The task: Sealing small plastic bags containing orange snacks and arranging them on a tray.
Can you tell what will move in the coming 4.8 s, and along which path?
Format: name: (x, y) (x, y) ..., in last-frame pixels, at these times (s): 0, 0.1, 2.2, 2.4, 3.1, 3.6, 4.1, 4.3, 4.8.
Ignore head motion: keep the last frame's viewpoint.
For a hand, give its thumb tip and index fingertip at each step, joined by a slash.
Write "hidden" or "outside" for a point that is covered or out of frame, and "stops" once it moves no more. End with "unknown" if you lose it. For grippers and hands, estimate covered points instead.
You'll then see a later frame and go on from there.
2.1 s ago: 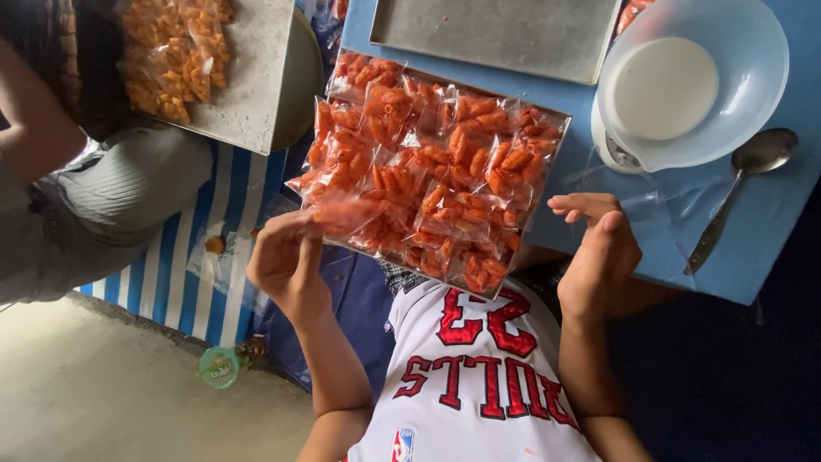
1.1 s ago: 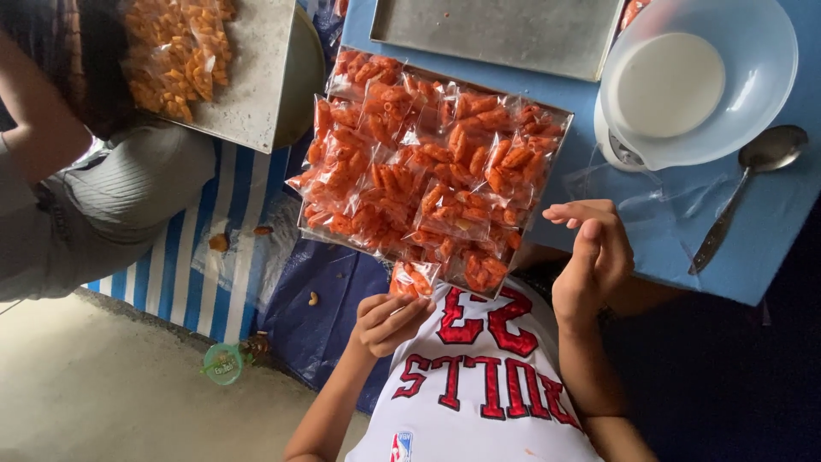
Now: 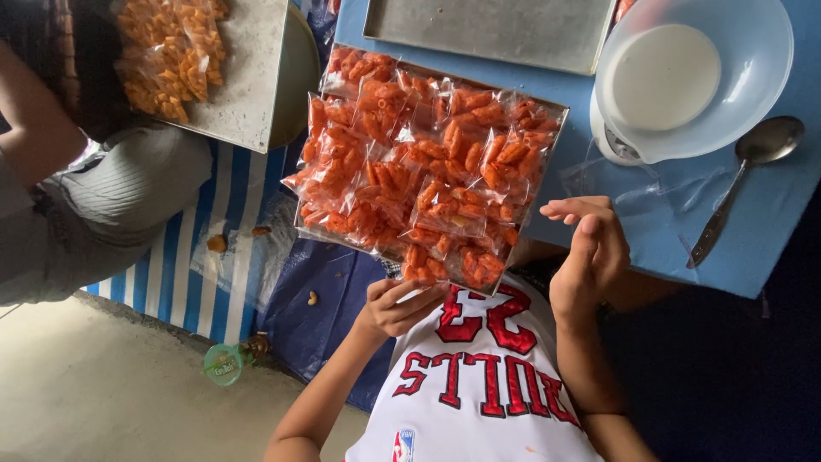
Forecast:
small clear bag of orange snacks: (423, 266) (423, 265) (435, 252) (435, 252) (435, 264) hidden hidden hidden hidden
small clear bag of orange snacks: hidden hidden hidden hidden hidden (563, 176) (530, 199) (528, 203) (520, 220)
left hand: (425, 304)/(444, 302) (425, 301)/(445, 299) (426, 281)/(436, 281) (428, 282)/(435, 283) (432, 302)/(395, 291) (553, 204)/(553, 158) (524, 213)/(522, 188) (527, 212)/(522, 193) (510, 210)/(515, 201)

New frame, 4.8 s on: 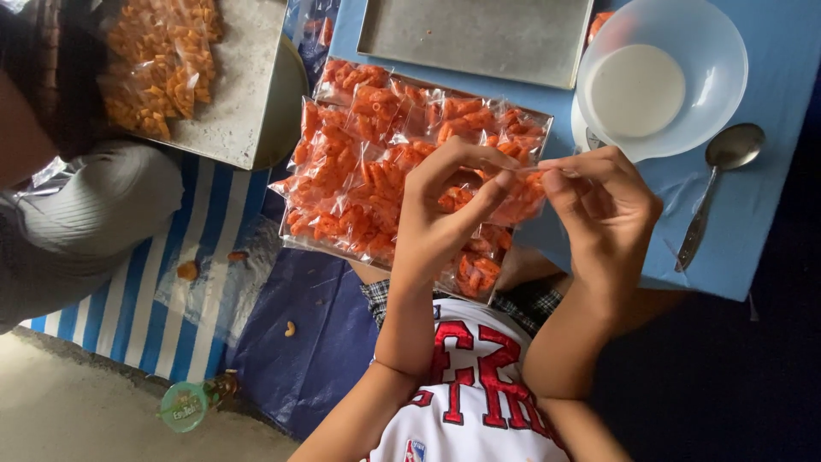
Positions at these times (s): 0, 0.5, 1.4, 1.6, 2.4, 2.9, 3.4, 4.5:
small clear bag of orange snacks: (520, 194) (515, 196) (512, 205) (510, 206) (508, 208) (512, 208) (512, 200) (520, 206)
left hand: (512, 174)/(516, 168) (520, 187)/(511, 165) (501, 191)/(510, 182) (500, 194)/(507, 183) (506, 205)/(513, 163) (505, 203)/(515, 203) (503, 202)/(500, 213) (509, 197)/(515, 176)
right hand: (548, 174)/(551, 170) (544, 180)/(544, 161) (538, 186)/(544, 180) (538, 184)/(542, 175) (538, 191)/(537, 191) (543, 194)/(536, 197) (546, 203)/(542, 169) (544, 201)/(560, 162)

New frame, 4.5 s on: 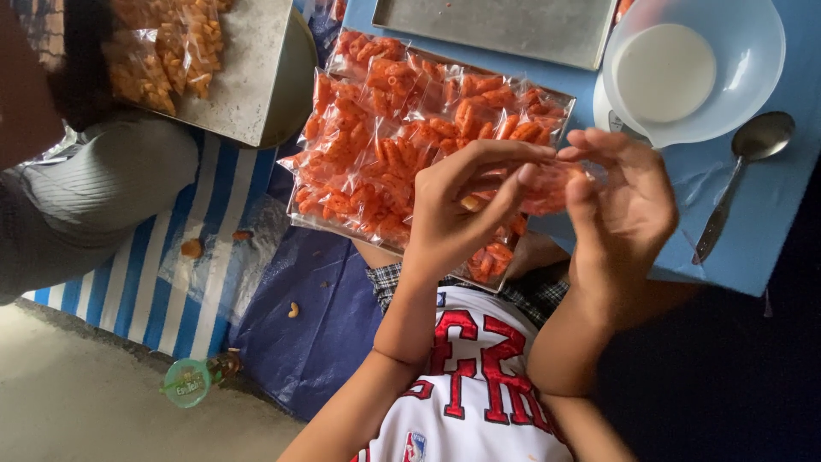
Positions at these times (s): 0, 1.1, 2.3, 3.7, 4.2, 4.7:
small clear bag of orange snacks: (544, 186) (525, 180) (484, 151) (497, 167) (490, 165) (492, 160)
left hand: (534, 176)/(541, 153) (516, 177)/(488, 148) (399, 156)/(396, 143) (480, 179)/(489, 154) (484, 173)/(489, 138) (498, 175)/(497, 137)
right hand: (570, 181)/(588, 141) (564, 177)/(564, 127) (504, 160)/(495, 168) (500, 173)/(528, 171) (510, 164)/(547, 156) (518, 154)/(545, 151)

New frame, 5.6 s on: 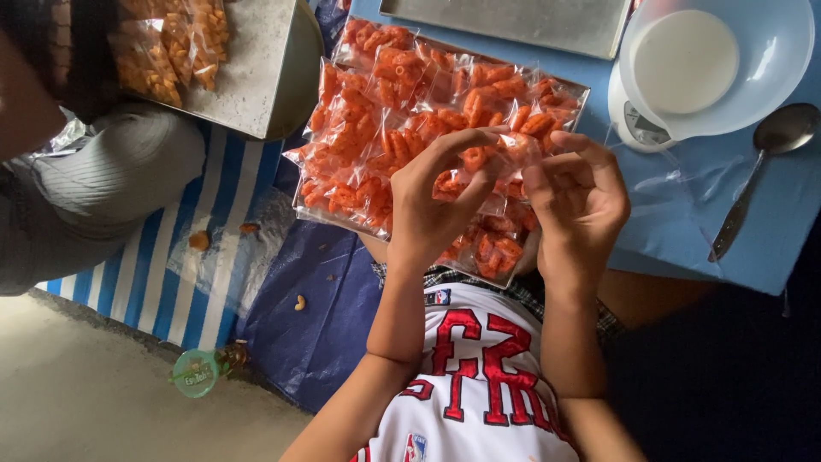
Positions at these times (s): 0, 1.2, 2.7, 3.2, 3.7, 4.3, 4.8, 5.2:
small clear bag of orange snacks: (498, 159) (508, 158) (497, 136) (481, 145) (481, 144) (500, 121) stops
left hand: (496, 160)/(496, 134) (499, 165)/(495, 136) (484, 159)/(497, 144) (458, 160)/(477, 161) (447, 164)/(473, 166) (454, 173)/(481, 163) (443, 166)/(450, 155) (427, 156)/(439, 153)
right hand: (530, 165)/(558, 138) (543, 169)/(575, 137) (512, 150)/(506, 137) (513, 164)/(501, 168) (528, 171)/(497, 169) (650, 65)/(601, 81) outside outside

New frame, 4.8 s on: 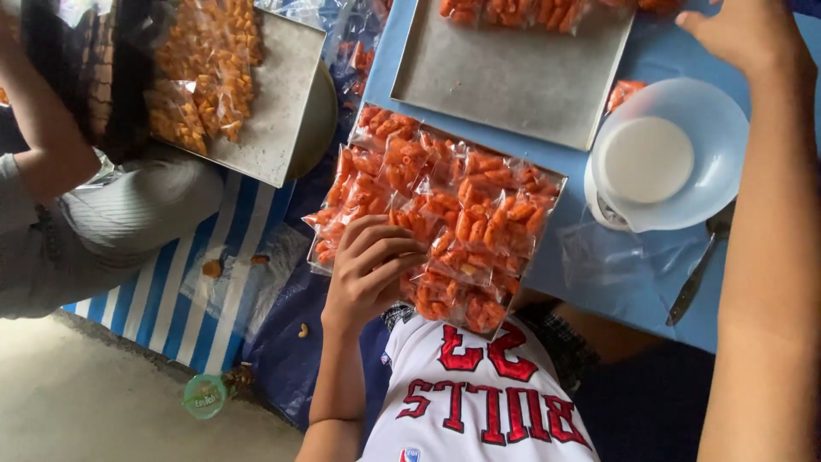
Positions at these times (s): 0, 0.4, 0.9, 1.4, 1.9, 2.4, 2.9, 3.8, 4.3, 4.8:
small clear bag of orange snacks: (659, 5) (654, 4) (676, 39) (540, 289) (539, 265) (527, 257) (522, 260) (523, 257) (519, 260) (519, 265)
left hand: (423, 263)/(429, 255) (410, 255)/(420, 252) (408, 239)/(421, 238) (526, 272)/(548, 222) (526, 262)/(526, 250) (522, 249)/(521, 231) (508, 236)/(512, 236) (511, 250)/(507, 241) (503, 248)/(511, 231) (492, 252)/(504, 258)
right hand: (681, 14)/outside (653, 37)/(656, 27) (716, 27)/(738, 23) (552, 270)/(554, 255) (602, 261)/(540, 205) (532, 251)/(530, 248) (529, 267)/(541, 231) (542, 251)/(548, 249) (537, 250)/(535, 243) (544, 250)/(541, 249)

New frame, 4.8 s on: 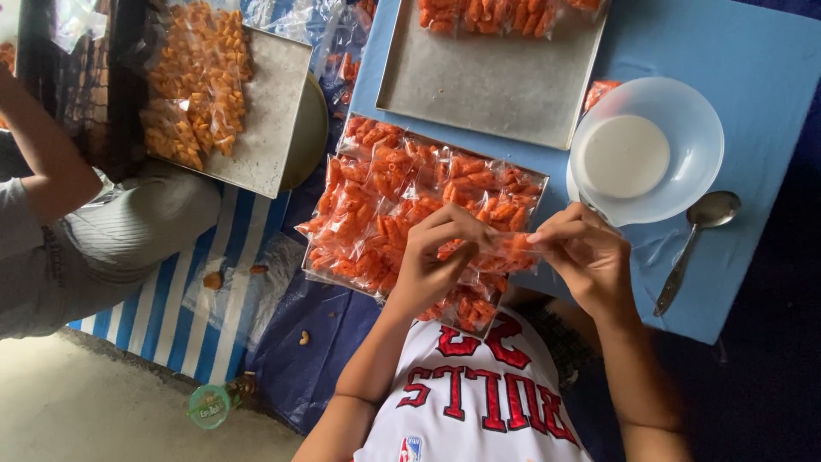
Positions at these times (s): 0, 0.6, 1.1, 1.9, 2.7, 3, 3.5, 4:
small clear bag of orange snacks: (509, 253) (506, 251) (502, 242) (483, 237) (407, 221) (398, 214) (403, 217) (404, 219)
left hand: (483, 241)/(494, 247) (505, 253)/(495, 218) (506, 245)/(501, 227) (468, 230)/(476, 224) (392, 239)/(394, 213) (386, 231)/(400, 224) (392, 236)/(413, 229) (411, 248)/(418, 237)
right hand: (534, 238)/(530, 237) (528, 233)/(518, 243) (515, 232)/(511, 220) (499, 231)/(502, 224) (469, 236)/(471, 191) (546, 218)/(572, 174) (547, 212)/(569, 179) (555, 203)/(575, 172)

